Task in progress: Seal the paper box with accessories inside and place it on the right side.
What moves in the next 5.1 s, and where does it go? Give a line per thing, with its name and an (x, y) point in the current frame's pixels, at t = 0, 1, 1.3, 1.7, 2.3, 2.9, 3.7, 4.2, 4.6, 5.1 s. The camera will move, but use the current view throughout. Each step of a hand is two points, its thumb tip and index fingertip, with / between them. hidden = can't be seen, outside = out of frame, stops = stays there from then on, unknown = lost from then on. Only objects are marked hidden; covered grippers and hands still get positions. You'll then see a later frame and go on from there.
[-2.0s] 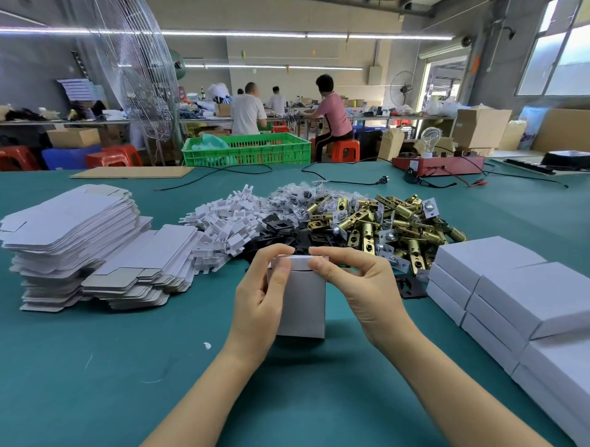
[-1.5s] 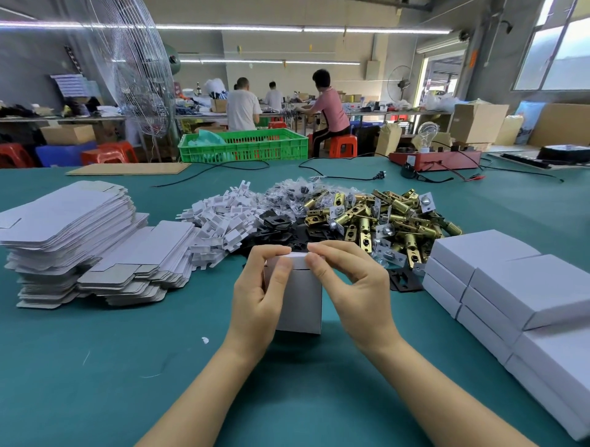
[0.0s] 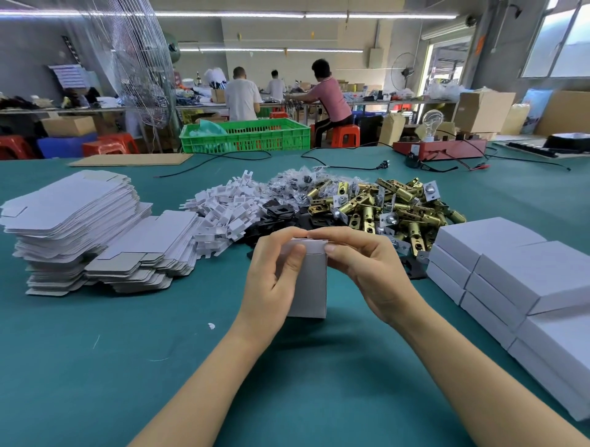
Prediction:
white paper box: (305, 279) (308, 283) (309, 283) (310, 283) (308, 279) (314, 270) (310, 290) (433, 214) outside outside
left hand: (302, 245)/(310, 235) (292, 252)/(309, 248) (294, 249)/(308, 249) (304, 262)/(308, 250) (313, 268)/(297, 238) (323, 279)/(299, 261) (299, 272)/(300, 263) (301, 260)/(308, 271) stops
right hand: (327, 246)/(309, 235) (326, 253)/(321, 243) (330, 255)/(321, 242) (328, 263)/(321, 251) (316, 258)/(311, 244) (315, 256)/(318, 258) (294, 314)/(305, 245) (391, 227)/(428, 164) (583, 340)/outside (547, 330)/outside

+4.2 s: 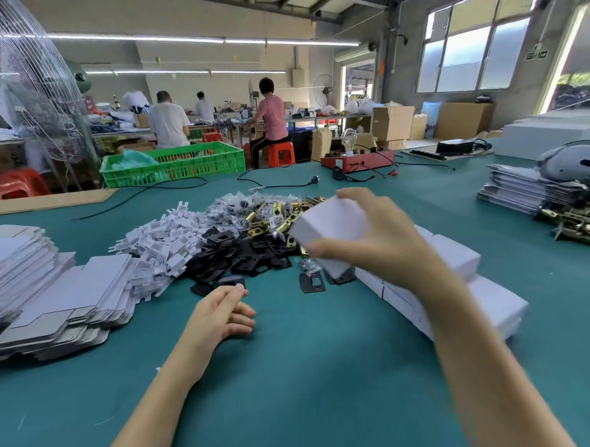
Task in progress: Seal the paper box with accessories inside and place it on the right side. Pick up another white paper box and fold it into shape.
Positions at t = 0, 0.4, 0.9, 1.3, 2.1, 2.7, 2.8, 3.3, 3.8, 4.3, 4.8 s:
white paper box: (332, 234) (477, 295) (468, 296) (468, 295) (433, 296) stops
white paper box: (72, 292) (72, 292) (72, 292) (72, 292) (72, 292) (72, 292) (87, 279) (81, 279) (218, 266) (223, 246) (227, 242)
left hand: (241, 286)/(250, 294) (243, 287)/(252, 297) (242, 286)/(250, 296) (243, 285)/(250, 296) (240, 292)/(246, 299) (102, 278)/(84, 272) (115, 284)/(84, 283) (86, 276)/(92, 282) (182, 273)/(203, 279) (226, 281)/(221, 263) (224, 280)/(227, 260)
right hand: (305, 248)/(331, 189) (449, 309)/(470, 253) (434, 306)/(460, 253) (423, 293)/(459, 258) (247, 285)/(263, 300) (256, 274)/(267, 289) (256, 274)/(266, 290) (257, 273)/(266, 291) (271, 247)/(264, 264) (242, 268)/(257, 234) (231, 239)/(239, 231)

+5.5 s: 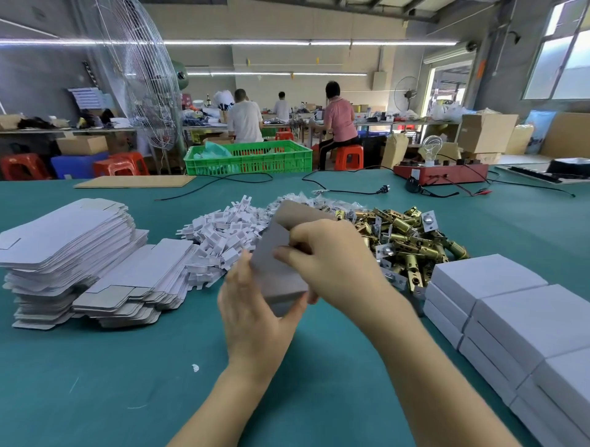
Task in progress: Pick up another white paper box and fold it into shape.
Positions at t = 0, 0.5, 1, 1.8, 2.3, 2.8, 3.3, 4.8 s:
white paper box: (284, 258) (286, 268) (290, 280) (282, 278) (287, 276) (293, 274) (288, 276) (277, 289)
left hand: (305, 285)/(251, 250) (308, 301)/(255, 256) (321, 296)/(273, 263) (279, 260)/(275, 270) (286, 272)/(280, 266) (290, 260)/(275, 222) (288, 255)/(288, 233) (272, 241)/(264, 225)
right hand: (275, 246)/(310, 262) (277, 261)/(317, 265) (281, 254)/(299, 256) (297, 239)/(301, 265) (313, 236)/(308, 242) (322, 243)/(322, 231) (325, 239)/(324, 228) (300, 235)/(299, 228)

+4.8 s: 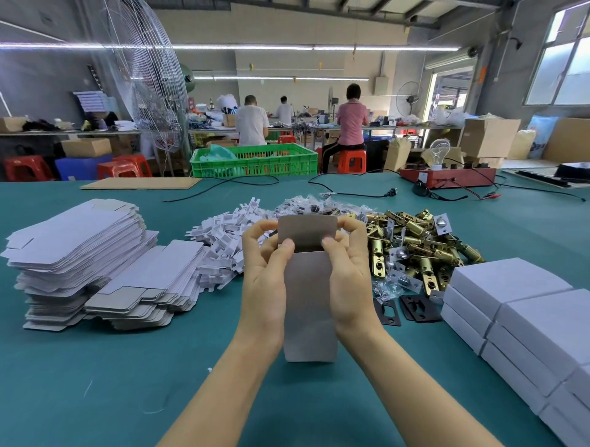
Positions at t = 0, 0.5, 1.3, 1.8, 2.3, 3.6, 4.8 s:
white paper box: (309, 290) (310, 297) (310, 296) (312, 299) (316, 299) (304, 265) (310, 290)
left hand: (293, 242)/(285, 225) (296, 225)/(288, 241) (293, 237)/(301, 236) (298, 239)/(302, 243) (302, 236)/(304, 249) (316, 299)/(335, 267) (320, 301)/(310, 279)
right hand: (321, 236)/(320, 229) (331, 225)/(325, 238) (325, 231)/(319, 236) (328, 235)/(322, 241) (331, 232)/(324, 239) (318, 254)/(309, 263) (364, 277)/(364, 270)

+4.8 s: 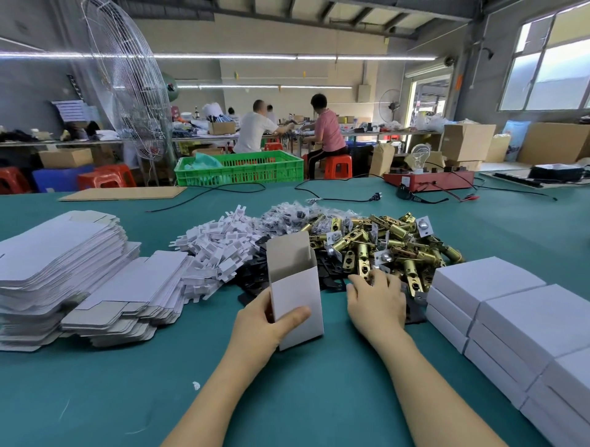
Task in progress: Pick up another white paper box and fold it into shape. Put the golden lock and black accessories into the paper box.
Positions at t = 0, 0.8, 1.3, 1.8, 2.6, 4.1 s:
golden lock latch: (363, 261) (363, 261) (364, 256) (362, 256) (358, 267) (307, 260)
left hand: (306, 308)/(296, 286) (320, 319)/(310, 293) (317, 326)/(312, 299) (317, 324)/(311, 298) stops
right hand: (351, 282)/(350, 275) (356, 270)/(374, 279) (370, 263)/(383, 267) (383, 231)/(391, 235) (366, 245)/(363, 241) (309, 222)/(327, 220)

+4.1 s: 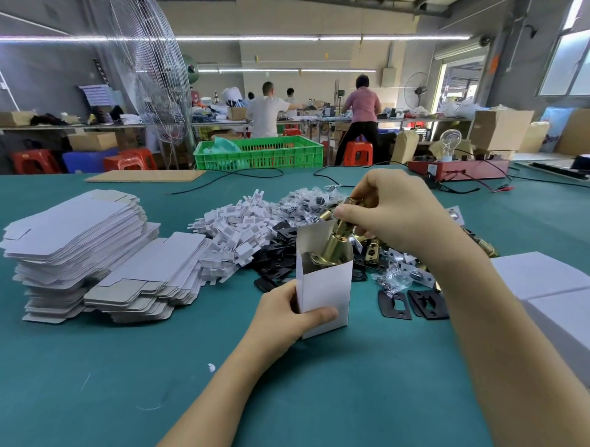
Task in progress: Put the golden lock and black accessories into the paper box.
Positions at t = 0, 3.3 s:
white paper box: (324, 286) (344, 266)
left hand: (337, 310)/(328, 285) (326, 310)/(311, 314)
right hand: (333, 205)/(352, 204) (251, 236)/(245, 236)

